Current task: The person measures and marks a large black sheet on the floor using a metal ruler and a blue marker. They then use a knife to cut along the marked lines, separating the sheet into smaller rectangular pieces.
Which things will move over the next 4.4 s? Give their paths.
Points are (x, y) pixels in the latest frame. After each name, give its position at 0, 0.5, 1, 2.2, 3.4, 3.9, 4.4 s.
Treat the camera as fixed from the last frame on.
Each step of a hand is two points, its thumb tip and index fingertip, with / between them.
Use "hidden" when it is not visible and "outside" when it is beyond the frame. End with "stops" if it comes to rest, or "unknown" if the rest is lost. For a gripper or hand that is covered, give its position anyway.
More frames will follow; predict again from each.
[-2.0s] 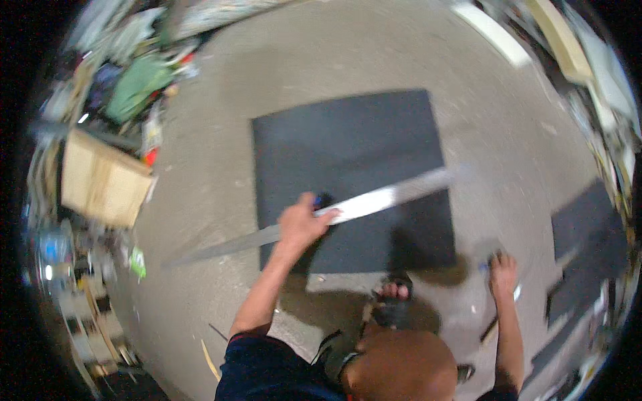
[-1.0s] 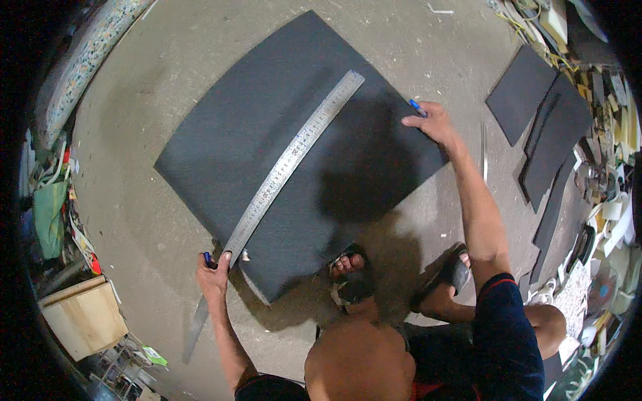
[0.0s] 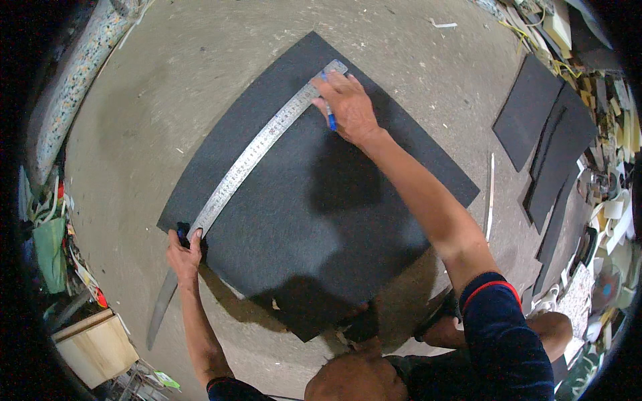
long metal ruler: (226, 188) (230, 177) (230, 176) (248, 153) (235, 174) hidden hidden
blue and white marker pen: (328, 103) (325, 102) (326, 101) (304, 104) (317, 47) stops
small dark blue tool: (182, 234) (179, 228) (183, 231) (259, 158) (276, 157) hidden hidden
left hand: (197, 229)/(178, 236) (196, 222)/(177, 229) (200, 220)/(177, 225) (277, 149)/(244, 152) (291, 156)/(271, 160) unknown
right hand: (313, 102)/(315, 79) (309, 104)/(314, 78) (311, 105)/(315, 77) (303, 107)/(301, 79) (306, 65)/(307, 64) (307, 65)/(309, 67) (307, 68)/(309, 70)

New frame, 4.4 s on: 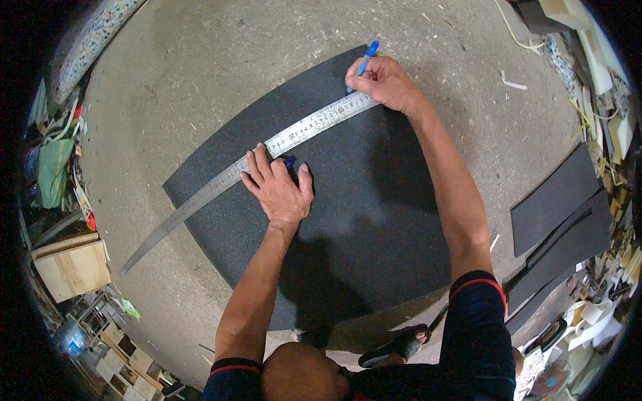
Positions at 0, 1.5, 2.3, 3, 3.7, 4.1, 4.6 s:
long metal ruler: hidden (240, 168) (238, 170) hidden hidden (232, 173) (220, 178)
blue and white marker pen: (362, 66) (396, 31) (330, 83) (331, 84) (330, 85) (383, 88) (382, 196)
small dark blue tool: hidden (290, 160) (293, 159) hidden hidden (298, 155) (279, 142)
right hand: (347, 83)/(349, 85) (371, 37)/(366, 34) (314, 99)/(315, 97) (315, 100)/(323, 104) (316, 99)/(319, 100) (358, 88)/(355, 77) (376, 193)/(385, 173)

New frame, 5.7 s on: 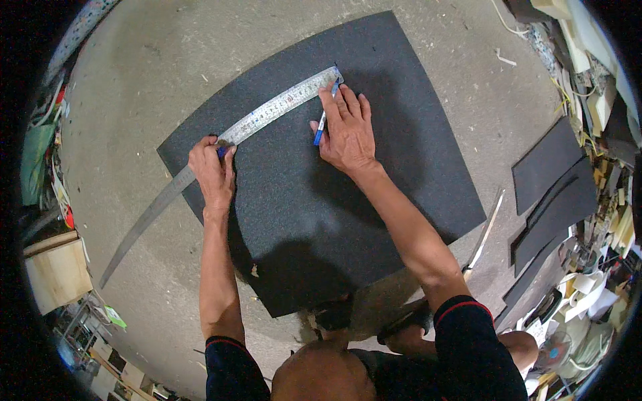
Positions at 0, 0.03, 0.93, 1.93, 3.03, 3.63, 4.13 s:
blue and white marker pen: (325, 115) (325, 116) (331, 53) (319, 54) (279, 68) stops
small dark blue tool: (222, 151) (222, 153) (225, 145) stops
right hand: (315, 121)/(324, 87) (315, 122)/(324, 88) (308, 63)/(306, 57) (301, 68)/(308, 75) (262, 86)/(266, 85) (264, 88)/(270, 87) (264, 89)/(279, 95)

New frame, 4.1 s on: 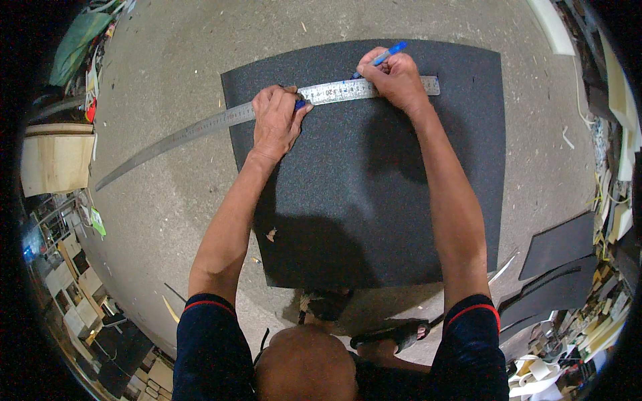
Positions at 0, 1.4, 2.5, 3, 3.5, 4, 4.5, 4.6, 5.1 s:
long metal ruler: (257, 109) (237, 110) (292, 212) (325, 218) (313, 218) (304, 216) (309, 216) (314, 219) (301, 195)
blue and white marker pen: (380, 59) (405, 270) (425, 269) (459, 241) (457, 246) (461, 247) (462, 243) (465, 245) (475, 224)
small dark blue tool: (300, 103) (240, 96) (242, 200) (256, 190) (266, 190) (268, 190) (263, 185) (266, 185) (260, 182)
left hand: (308, 108)/(297, 94) (265, 101)/(243, 95) (258, 214)/(237, 203) (270, 204)/(251, 186) (281, 208)/(264, 187) (283, 209)/(261, 191) (278, 203)/(260, 181) (280, 203)/(261, 181) (275, 198)/(256, 181)
right hand: (358, 68)/(369, 79) (393, 275)/(405, 255) (411, 263)/(436, 254) (449, 233)/(472, 235) (453, 235)/(473, 236) (455, 239)/(476, 238) (453, 237)/(475, 232) (459, 239)/(478, 234) (458, 227)/(457, 221)

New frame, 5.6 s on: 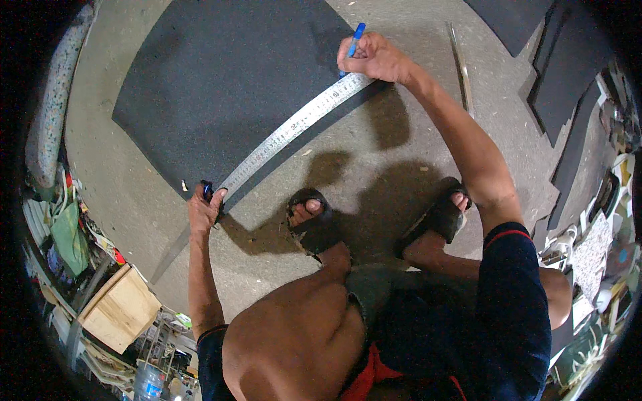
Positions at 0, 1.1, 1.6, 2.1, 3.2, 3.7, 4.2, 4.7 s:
long metal ruler: (248, 166) (247, 168) (249, 166) (251, 165) (250, 166) (246, 170) (220, 191) (224, 190)
blue and white marker pen: (352, 48) (354, 48) (329, 66) (320, 74) (320, 75) (339, 84) (364, 104) (370, 94)
small dark blue tool: (208, 189) (206, 190) (208, 188) (208, 187) (208, 186) (207, 186) (178, 225) (187, 222)
left hand: (223, 190)/(207, 189) (223, 190)/(207, 190) (226, 188)/(209, 193) (226, 188)/(207, 193) (227, 187)/(209, 195) (226, 187)/(209, 192) (194, 220)/(182, 229) (200, 220)/(191, 228)
right hand: (336, 60)/(353, 65) (340, 64)/(341, 63) (315, 84)/(314, 82) (308, 92)/(311, 92) (308, 91)/(309, 89) (318, 92)/(307, 79) (363, 109)/(347, 84) (360, 99)/(353, 74)

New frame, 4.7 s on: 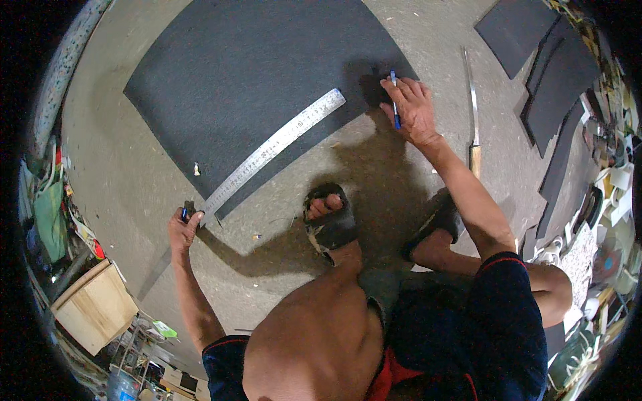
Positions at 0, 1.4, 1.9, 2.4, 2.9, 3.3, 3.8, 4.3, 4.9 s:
blue and white marker pen: (395, 100) (350, 102) (322, 82) (320, 85) (323, 80) (306, 94) (294, 108) (292, 109) (293, 102)
right hand: (384, 104)/(383, 80) (333, 109)/(319, 95) (309, 98)/(309, 98) (308, 100)/(307, 98) (309, 95)/(307, 93) (291, 111)/(290, 109) (284, 125)/(287, 123) (280, 125)/(282, 124) (281, 114)/(277, 110)

